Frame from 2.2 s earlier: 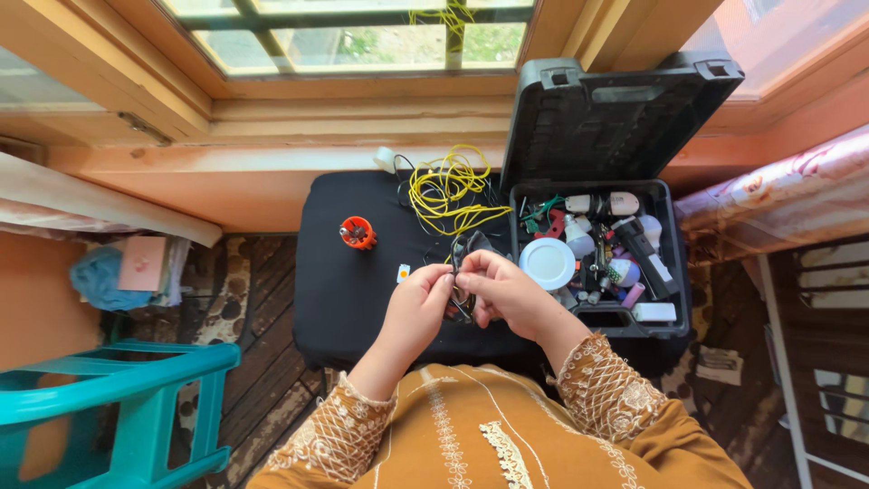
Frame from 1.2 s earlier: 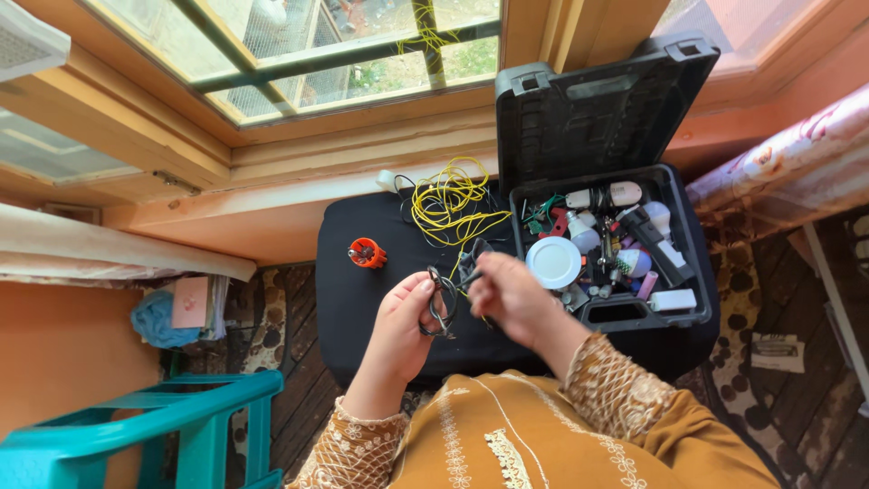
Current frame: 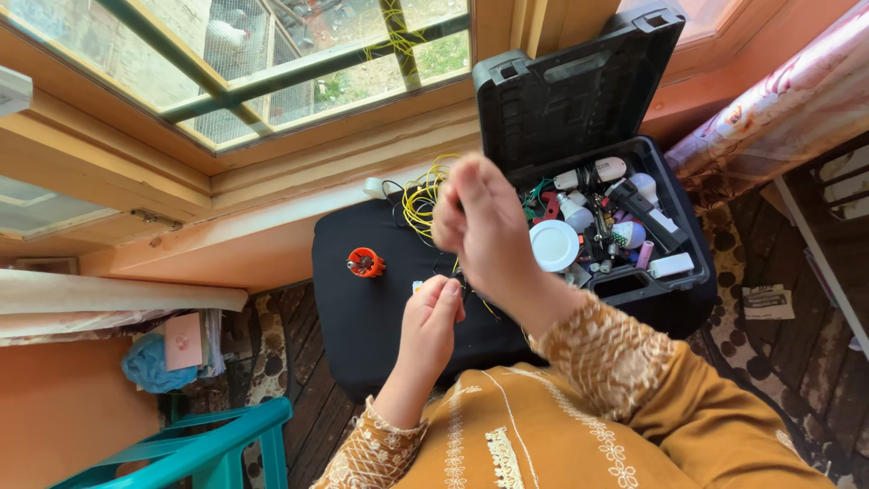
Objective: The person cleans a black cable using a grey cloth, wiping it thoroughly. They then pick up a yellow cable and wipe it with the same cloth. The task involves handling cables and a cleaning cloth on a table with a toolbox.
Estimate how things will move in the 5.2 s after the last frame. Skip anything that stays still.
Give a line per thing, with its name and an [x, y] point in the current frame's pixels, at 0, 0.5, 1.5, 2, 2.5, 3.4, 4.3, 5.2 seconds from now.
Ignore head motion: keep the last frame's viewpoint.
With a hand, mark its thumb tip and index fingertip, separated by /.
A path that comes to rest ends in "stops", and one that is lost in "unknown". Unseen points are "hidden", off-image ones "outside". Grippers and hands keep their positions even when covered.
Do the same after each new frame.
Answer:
short coiled black cable with plug: [454, 272] [433, 276] [444, 291] [459, 305] [454, 303] [456, 301] [460, 302] [578, 298]
left hand: [452, 285]/[457, 309] [414, 278]/[436, 280] [442, 287]/[451, 279] [450, 289]/[464, 283] [445, 291]/[457, 289] [448, 296]/[457, 290] [461, 296]/[456, 286] [550, 296]/[556, 290]
right hand: [476, 165]/[461, 193] [490, 258]/[476, 260] [451, 297]/[448, 273] [460, 295]/[452, 302] [469, 291]/[464, 283] [459, 298]/[456, 267] [481, 290]/[473, 281] [597, 300]/[606, 288]

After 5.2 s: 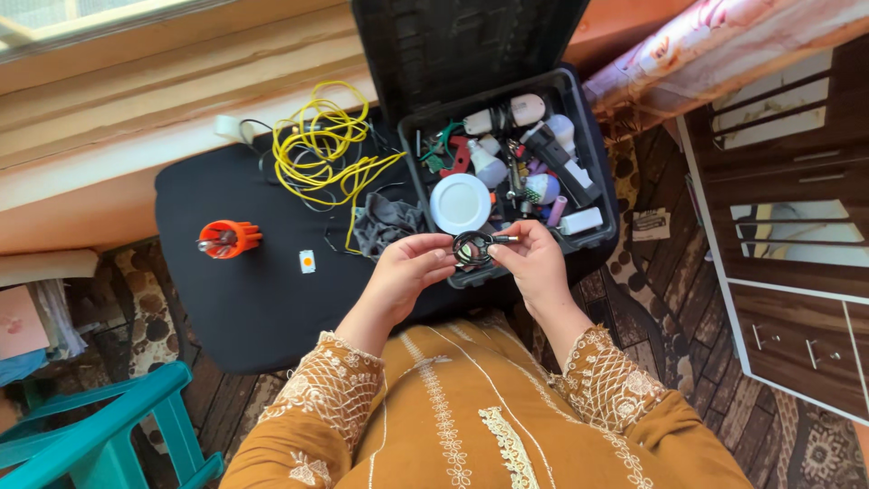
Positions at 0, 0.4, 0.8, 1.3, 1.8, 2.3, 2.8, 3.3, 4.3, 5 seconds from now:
short coiled black cable with plug: [472, 249] [463, 253] [461, 247] [455, 235] [451, 237] [447, 239] stops
grey cloth: [386, 224] [386, 224] [386, 224] [391, 231] [407, 220] [440, 248] [495, 253] [480, 227] [154, 246] [303, 255]
long black cable: [262, 147] [262, 147] [262, 147] [262, 147] [262, 147] [262, 147] [361, 205] [330, 211] [172, 188] [102, 183]
left hand: [442, 250]/[450, 240] [453, 265]/[455, 253] [467, 278]/[448, 246] [379, 242]/[386, 216] [417, 255]/[421, 241] [430, 248]/[400, 202] [357, 234]/[356, 204] [325, 222]/[337, 242] [190, 211]/[227, 128] outside
right hand: [492, 248]/[502, 233] [482, 259]/[494, 244] [470, 238]/[484, 236] [476, 240]/[480, 238] [426, 253]/[424, 199] [448, 254]/[440, 219] [511, 248]/[507, 220] [496, 214]/[484, 189] [172, 292]/[172, 223] [316, 263]/[293, 216]

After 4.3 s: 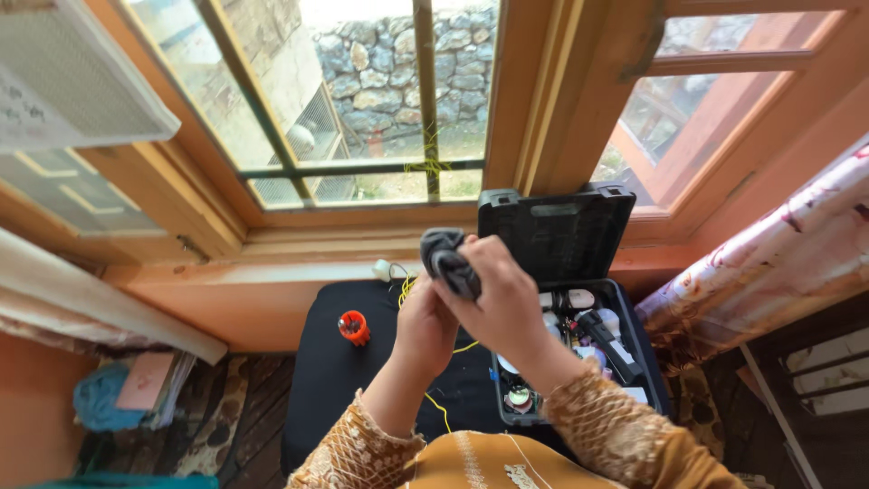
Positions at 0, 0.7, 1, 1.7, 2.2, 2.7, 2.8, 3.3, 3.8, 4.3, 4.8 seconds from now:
grey cloth: [449, 262] [458, 321] [467, 322] [457, 378] [442, 310] [437, 307] [404, 282] [388, 282] [416, 315] [397, 370] [438, 293]
long black cable: [405, 274] [381, 263] [425, 300] [391, 286] [417, 307] [379, 288] [384, 296] [376, 290] [374, 304] [362, 300] [357, 306]
left hand: [438, 270]/[464, 245] [358, 240]/[380, 236] [446, 303]/[433, 309] [370, 255]/[377, 272] [416, 325]/[418, 329] [348, 254]/[367, 252] [360, 265]/[383, 264] [343, 257]/[370, 253] [333, 261]/[347, 259] [309, 245]/[317, 249] [329, 279]/[343, 288]
right hand: [440, 283]/[458, 257] [463, 326]/[458, 301] [474, 326]/[465, 309] [462, 377]/[455, 357] [456, 289]/[442, 274] [441, 306]/[450, 283] [409, 288]/[423, 257] [392, 311]/[384, 280] [426, 332]/[415, 297] [397, 382]/[396, 327] [457, 286]/[454, 255]

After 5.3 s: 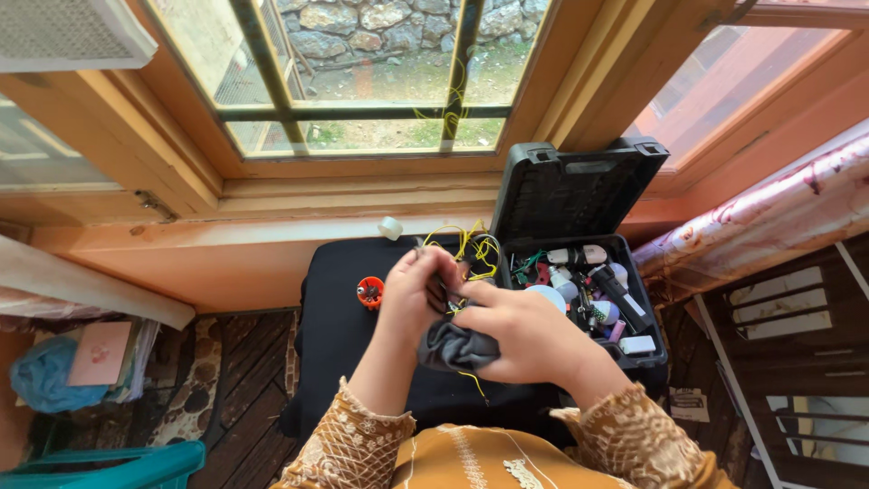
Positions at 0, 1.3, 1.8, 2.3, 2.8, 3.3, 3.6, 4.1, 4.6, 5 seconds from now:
grey cloth: [456, 346] [475, 318] [543, 266] [593, 241] [486, 339] [469, 264] [512, 268] [516, 290] [506, 393] [473, 374]
long black cable: [440, 292] [452, 248] [471, 199] [476, 259] [434, 270] [488, 227] [450, 272] [448, 282] [396, 248] [423, 271]
left hand: [437, 242]/[450, 261] [470, 231]/[485, 232] [502, 271]/[490, 212] [462, 274]/[470, 283] [414, 241]/[416, 256] [443, 239]/[459, 231] [425, 235]/[440, 236] [455, 246]/[463, 261] [393, 208]/[403, 219] [414, 234]/[428, 246]
right hand: [477, 366]/[461, 331] [472, 313]/[467, 282] [564, 260]/[533, 203] [583, 247]/[555, 217] [503, 301]/[484, 307] [470, 283]/[472, 250] [512, 274]/[521, 252] [522, 284]/[520, 249] [502, 392]/[460, 369] [470, 357]/[439, 295]

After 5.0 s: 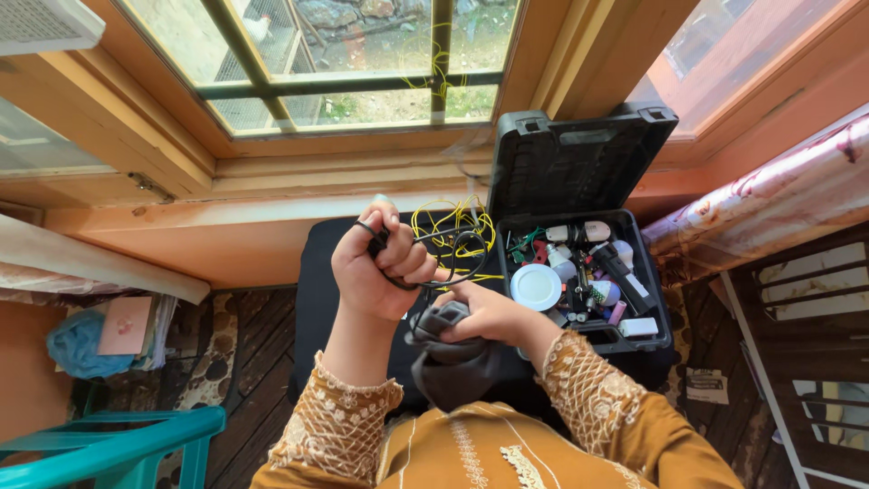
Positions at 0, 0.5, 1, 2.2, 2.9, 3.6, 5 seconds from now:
grey cloth: [451, 356] [549, 247] [473, 345] [472, 281] [413, 266] [471, 292] [448, 241]
long black cable: [394, 251] [376, 261] [426, 254] [426, 268] [424, 284] [371, 265] [447, 272]
left hand: [375, 214]/[386, 226] [355, 234]/[363, 239] [393, 234]/[424, 225] [373, 232]/[414, 247] [450, 278]/[395, 245] [294, 256]/[345, 264] [438, 243]/[461, 238]
right hand: [447, 339]/[420, 276] [602, 249]/[547, 203] [447, 309]/[470, 315] [485, 238]/[451, 253] [424, 249]/[419, 231] [488, 261]/[486, 251] [455, 235]/[459, 209]

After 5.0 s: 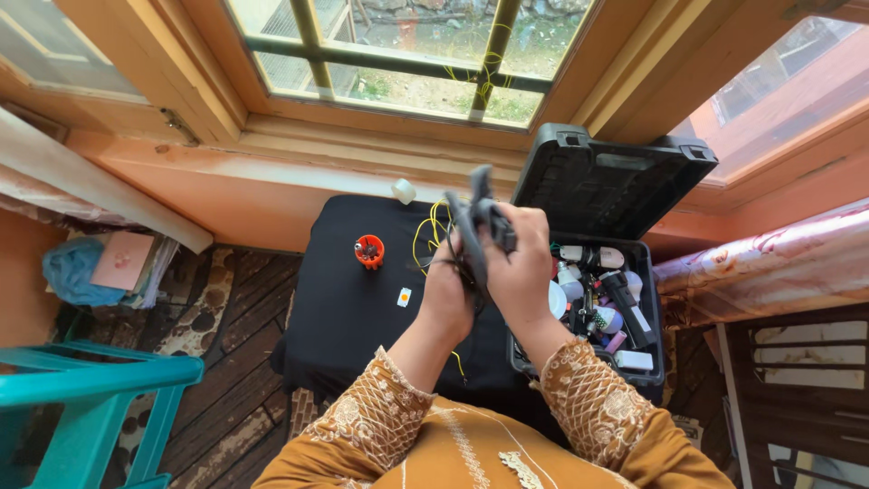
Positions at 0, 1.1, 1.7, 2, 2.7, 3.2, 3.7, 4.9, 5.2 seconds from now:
grey cloth: [481, 234] [495, 271] [469, 311] [476, 303] stops
long black cable: [462, 265] [369, 233] [396, 249] [437, 248] [533, 219] [521, 204] [502, 226] [521, 243] [473, 270]
left hand: [456, 234]/[480, 233] [315, 189]/[367, 211] [350, 214]/[395, 226] [406, 215]/[438, 226] [405, 297]/[386, 274] [448, 250]/[436, 199] [483, 294]/[494, 242] [446, 244]/[456, 275] [431, 236]/[452, 256]
right hand: [479, 229]/[489, 203] [490, 255]/[492, 244] [468, 277]/[459, 270] [486, 274]/[477, 269] [588, 238]/[574, 226] [542, 233]/[529, 217] [558, 242]/[537, 229] [616, 184]/[596, 163] [560, 223]/[563, 199]

